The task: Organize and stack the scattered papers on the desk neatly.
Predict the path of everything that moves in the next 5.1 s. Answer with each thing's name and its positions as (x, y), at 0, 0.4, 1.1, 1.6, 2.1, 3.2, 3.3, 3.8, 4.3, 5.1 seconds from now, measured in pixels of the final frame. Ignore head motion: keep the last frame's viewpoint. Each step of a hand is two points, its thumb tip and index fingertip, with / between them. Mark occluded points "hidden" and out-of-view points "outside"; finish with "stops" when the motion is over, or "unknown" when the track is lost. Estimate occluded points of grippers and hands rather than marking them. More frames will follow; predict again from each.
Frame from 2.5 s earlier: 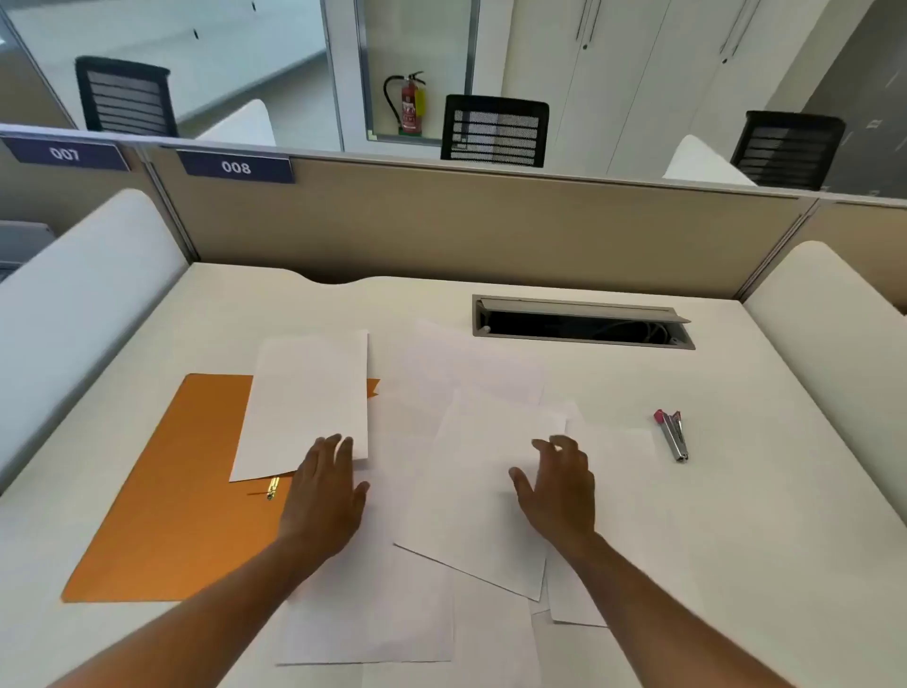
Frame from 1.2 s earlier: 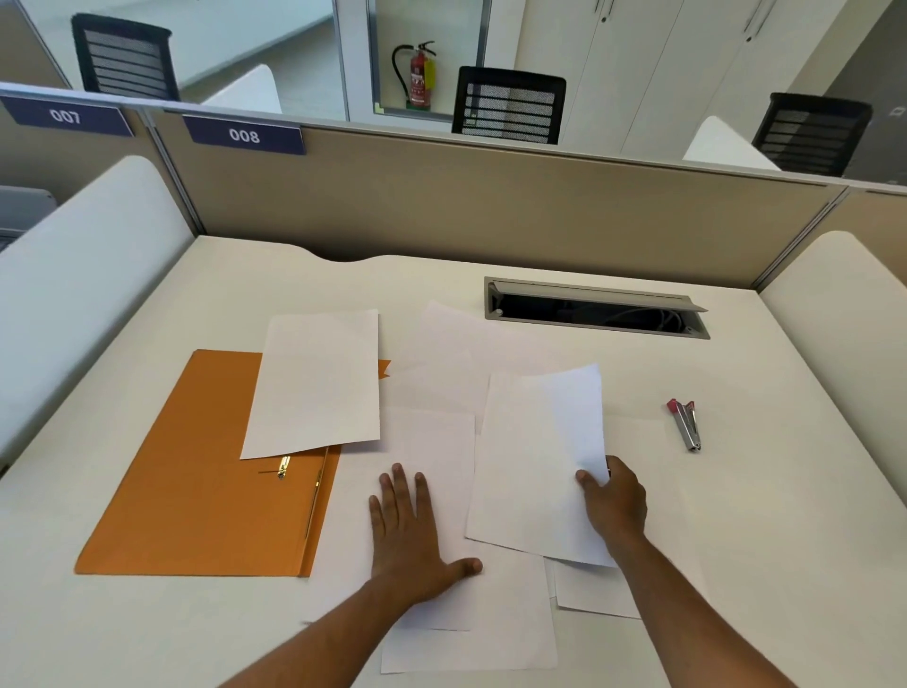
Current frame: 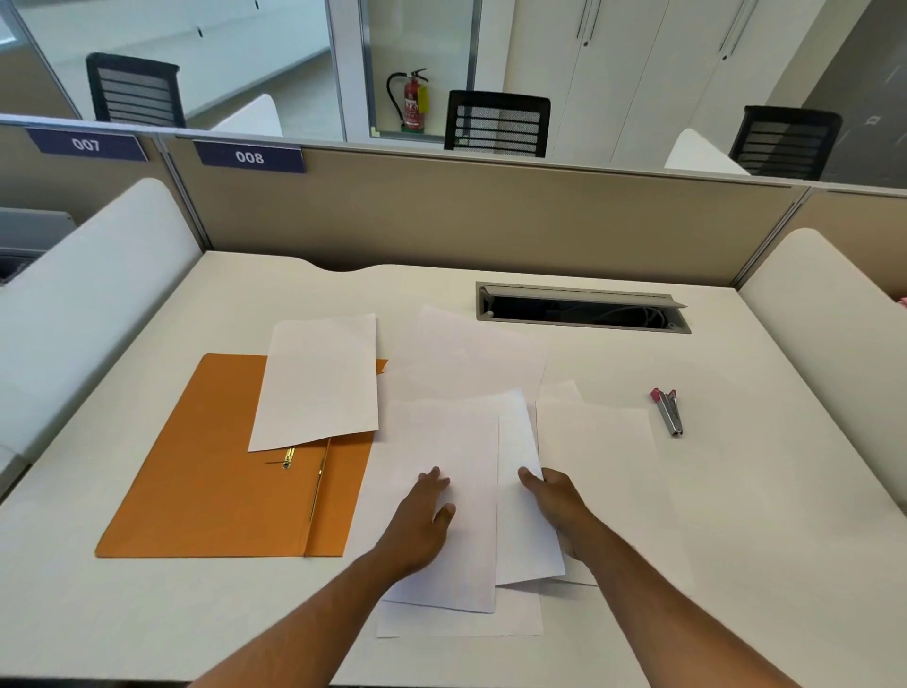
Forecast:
stack of white papers: (510, 489) (468, 497) (489, 373) (441, 427) (445, 491) (463, 501) (463, 496) (491, 366) (434, 421) (410, 485)
white paper sheet: (609, 489) (609, 489) (609, 489) (609, 489) (607, 492) (462, 495) hidden hidden hidden hidden
white paper sheet: (475, 617) (475, 617) (475, 617) (475, 617) (475, 617) (475, 617) (475, 617) (475, 617) (475, 617) (517, 509)
left hand: (449, 503)/(446, 476) (465, 496)/(462, 462) (430, 374)/(430, 361) (386, 417)/(391, 405) (386, 475)/(387, 460) (421, 463)/(424, 451) (415, 469)/(418, 446) (429, 385)/(422, 371) (378, 430)/(378, 421) (358, 475)/(350, 455)
right hand: (517, 472)/(517, 481) (498, 496)/(505, 476) (530, 372)/(546, 357) (536, 456)/(567, 430) (542, 475)/(574, 451) (439, 472)/(447, 453) (449, 466)/(458, 444) (537, 373)/(546, 361) (524, 448)/(536, 422) (540, 474)/(549, 470)

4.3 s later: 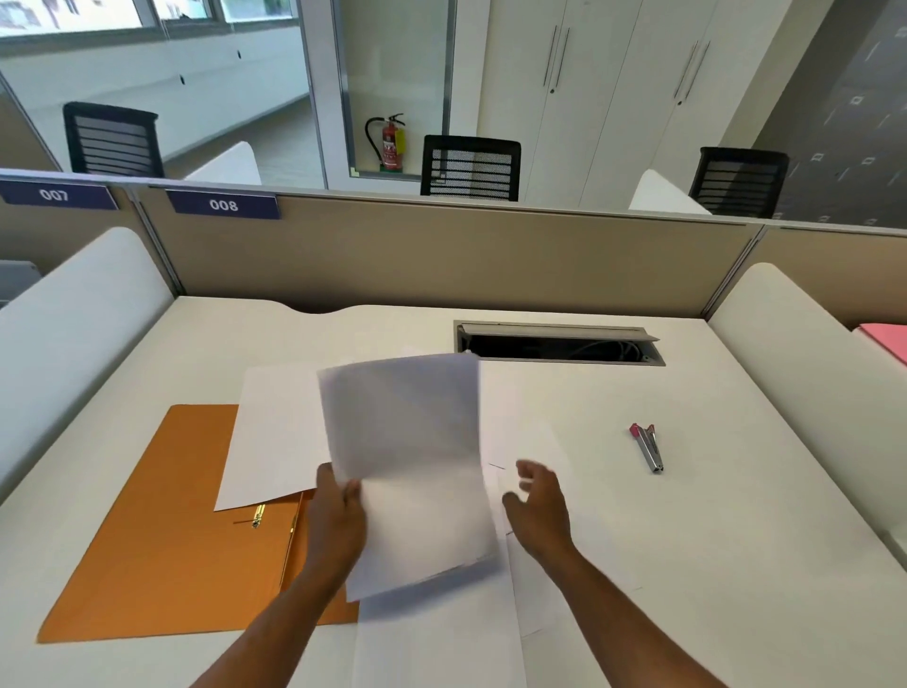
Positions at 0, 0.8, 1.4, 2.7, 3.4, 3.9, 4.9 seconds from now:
stack of white papers: (411, 471) (388, 540) (441, 537) (432, 532) (450, 460) (448, 433) (402, 492)
white paper sheet: (439, 624) (496, 565) (516, 582) hidden hidden hidden hidden
left hand: (352, 483)/(352, 475) (332, 533)/(324, 511) (390, 527)/(393, 518) (386, 523)/(374, 512) (401, 465)/(397, 452) (391, 421)/(383, 404) (346, 510)/(348, 488)
right hand: (505, 495)/(516, 466) (522, 521)/(531, 516) (506, 514)/(516, 495) (491, 508)/(496, 519) (497, 480)/(498, 461) (495, 418)/(518, 392) (499, 514)/(527, 482)

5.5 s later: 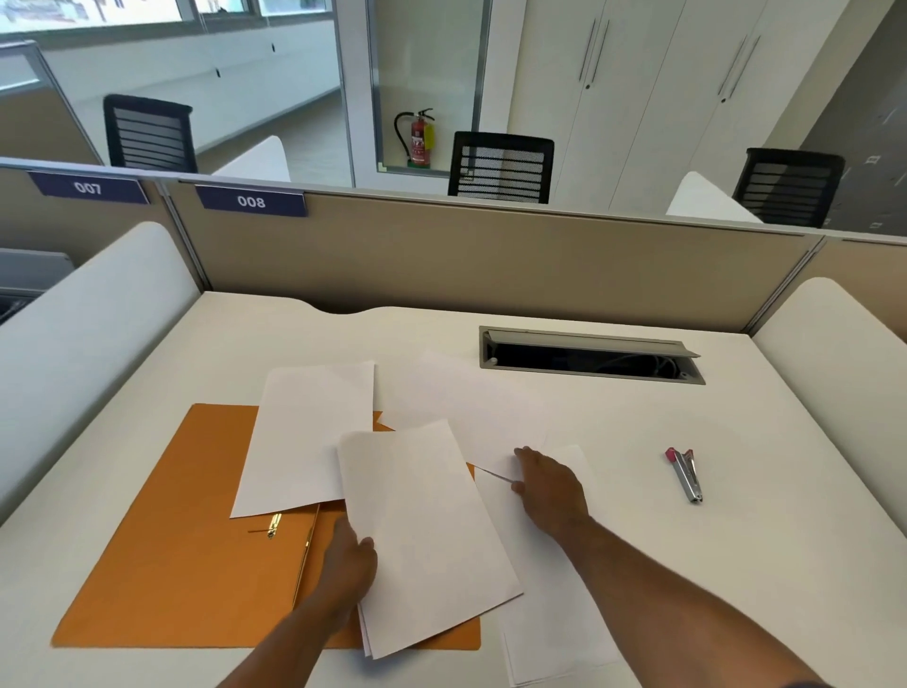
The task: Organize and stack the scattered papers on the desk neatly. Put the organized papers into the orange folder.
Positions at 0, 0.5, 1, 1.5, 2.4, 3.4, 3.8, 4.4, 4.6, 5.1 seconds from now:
stack of white papers: (422, 533) (425, 537) (424, 528) (464, 464) (485, 459) (478, 513) (480, 516) (458, 508) (470, 495) (477, 422)
white paper sheet: (306, 434) (306, 434) (306, 434) (306, 434) (306, 434) (307, 438) (385, 468) (448, 501) (464, 492) hidden
white paper sheet: (475, 411) (492, 441) (426, 539) hidden hidden hidden hidden hidden hidden hidden
left hand: (364, 541)/(363, 518) (365, 549)/(366, 525) (398, 515)/(393, 508) (403, 483)/(401, 456) (420, 471)/(419, 458) (341, 500)/(336, 450) (412, 536)/(426, 480) (497, 582)/(486, 524) (455, 531)/(434, 480) (404, 429)/(391, 405)
right hand: (522, 476)/(522, 448) (538, 472)/(532, 471) (420, 586)/(411, 567) (503, 453)/(524, 433) (524, 480)/(536, 456) (526, 522)/(522, 514) (517, 517)/(516, 509) (501, 515)/(500, 499) (512, 502)/(511, 482) (534, 445)/(531, 423)

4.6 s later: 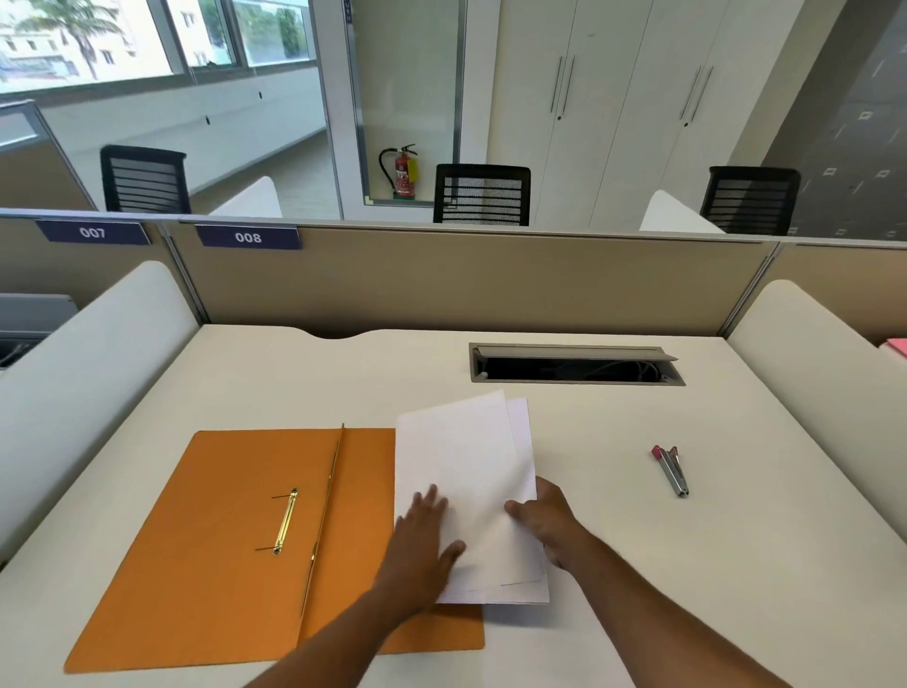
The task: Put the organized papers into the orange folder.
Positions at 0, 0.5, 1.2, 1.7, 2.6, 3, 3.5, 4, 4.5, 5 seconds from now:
stack of white papers: (468, 499) (470, 426) (459, 473) (460, 479) (405, 561) (407, 563) (421, 558) (440, 561) (456, 457) (465, 494)
white paper sheet: (537, 601) (537, 601) (537, 601) (537, 601) (542, 580) (559, 554) (506, 500) hidden hidden hidden
left hand: (455, 534)/(432, 487) (402, 437)/(389, 415) (403, 469)/(400, 450) (398, 508)/(400, 485) (348, 567)/(335, 539) (346, 570)/(344, 543) (366, 551)/(372, 532) (396, 537)/(382, 526) (396, 488)/(386, 466) (404, 509)/(396, 476)
right hand: (508, 504)/(506, 485) (524, 445)/(519, 424) (510, 472)/(525, 452) (503, 515)/(509, 496) (543, 562)/(593, 551) (572, 542)/(597, 528) (537, 471)/(519, 462) (460, 536)/(490, 514) (499, 479)/(507, 459) (505, 503)/(511, 487)

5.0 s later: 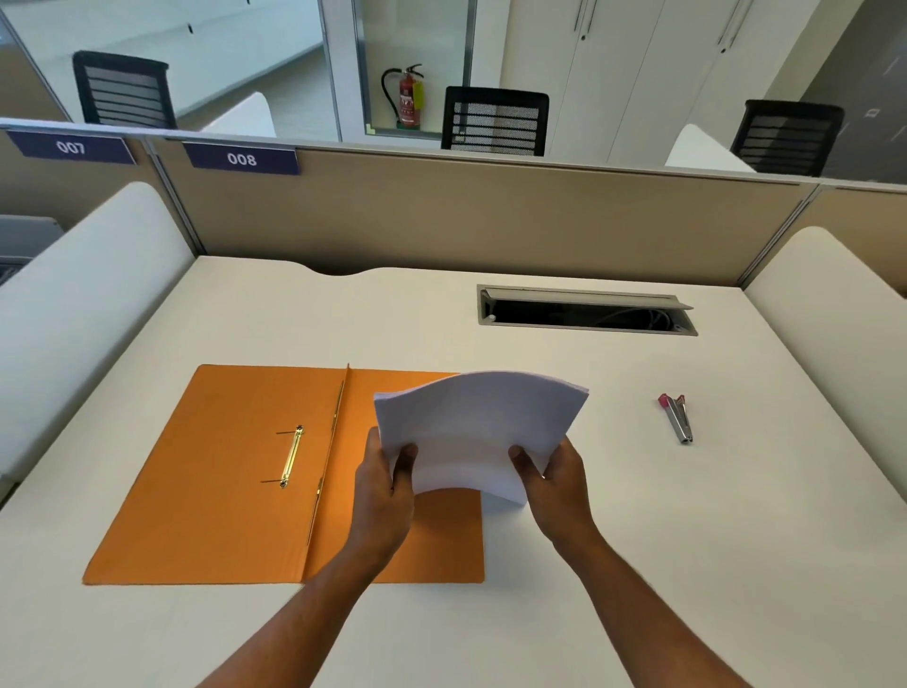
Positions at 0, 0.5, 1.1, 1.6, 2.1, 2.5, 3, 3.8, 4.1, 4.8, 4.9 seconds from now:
stack of white papers: (475, 433) (475, 416) (471, 431) (464, 437) (468, 407) (460, 435) (464, 435) (466, 425) (496, 387) (474, 421) (475, 423)
left hand: (413, 445)/(405, 412) (396, 429)/(400, 421) (387, 414)/(360, 373) (381, 432)/(382, 416) (383, 418)/(371, 403) (372, 435)/(378, 390) (377, 436)/(358, 401) (390, 456)/(389, 431) (399, 435)/(373, 407) (408, 436)/(420, 419) (408, 441)/(419, 422)
right hand: (514, 443)/(521, 427) (517, 451)/(559, 416) (546, 416)/(551, 413) (550, 433)/(557, 410) (543, 399)/(561, 371) (547, 426)/(534, 387) (539, 434)/(559, 406) (526, 446)/(544, 444) (538, 406)/(548, 399) (518, 439)/(528, 422) (518, 443)/(525, 428)

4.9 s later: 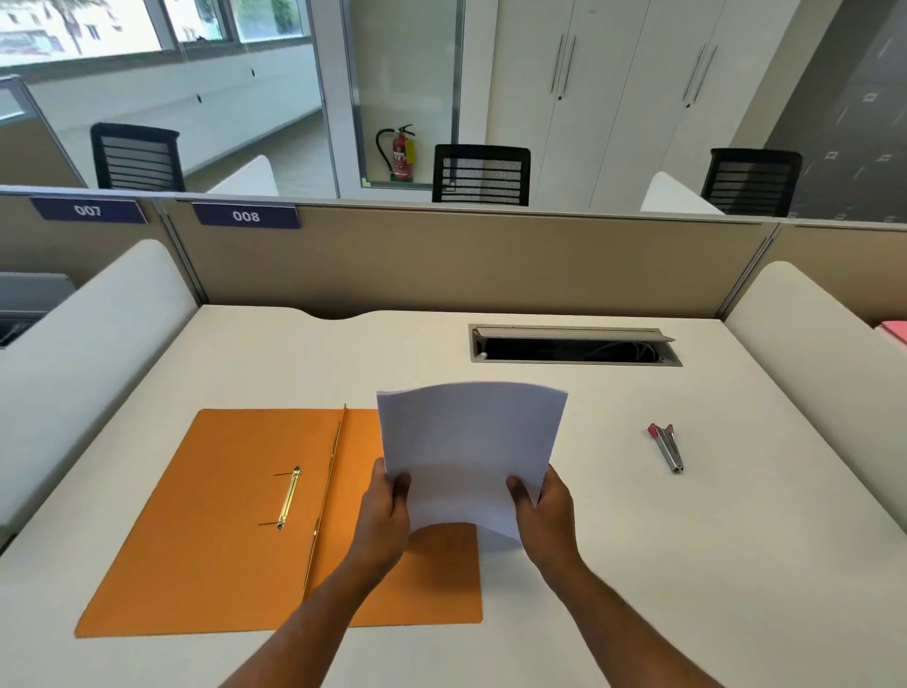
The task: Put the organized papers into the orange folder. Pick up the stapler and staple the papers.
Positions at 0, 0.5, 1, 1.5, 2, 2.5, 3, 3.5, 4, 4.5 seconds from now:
stack of white papers: (468, 457) (473, 458) (461, 507) (465, 503) (475, 494) (472, 501) (463, 510) (469, 514) stops
small pink and silver stapler: (666, 447) (666, 447) (666, 447) (661, 430) (557, 380) (473, 373) (454, 378) stops
left hand: (402, 477)/(413, 458) (407, 469)/(419, 458) (405, 491)/(416, 477) (413, 483)/(420, 471) (421, 474)/(435, 463) (408, 485)/(420, 467) (403, 490)/(413, 470) (409, 491)/(422, 474) stops
right hand: (510, 476)/(516, 460) (517, 482)/(517, 471) (600, 451)/(594, 449) (647, 434)/(674, 435) (551, 383)/(545, 378) (456, 396)/(451, 369) (444, 404)/(434, 374) (440, 412)/(434, 387) stops

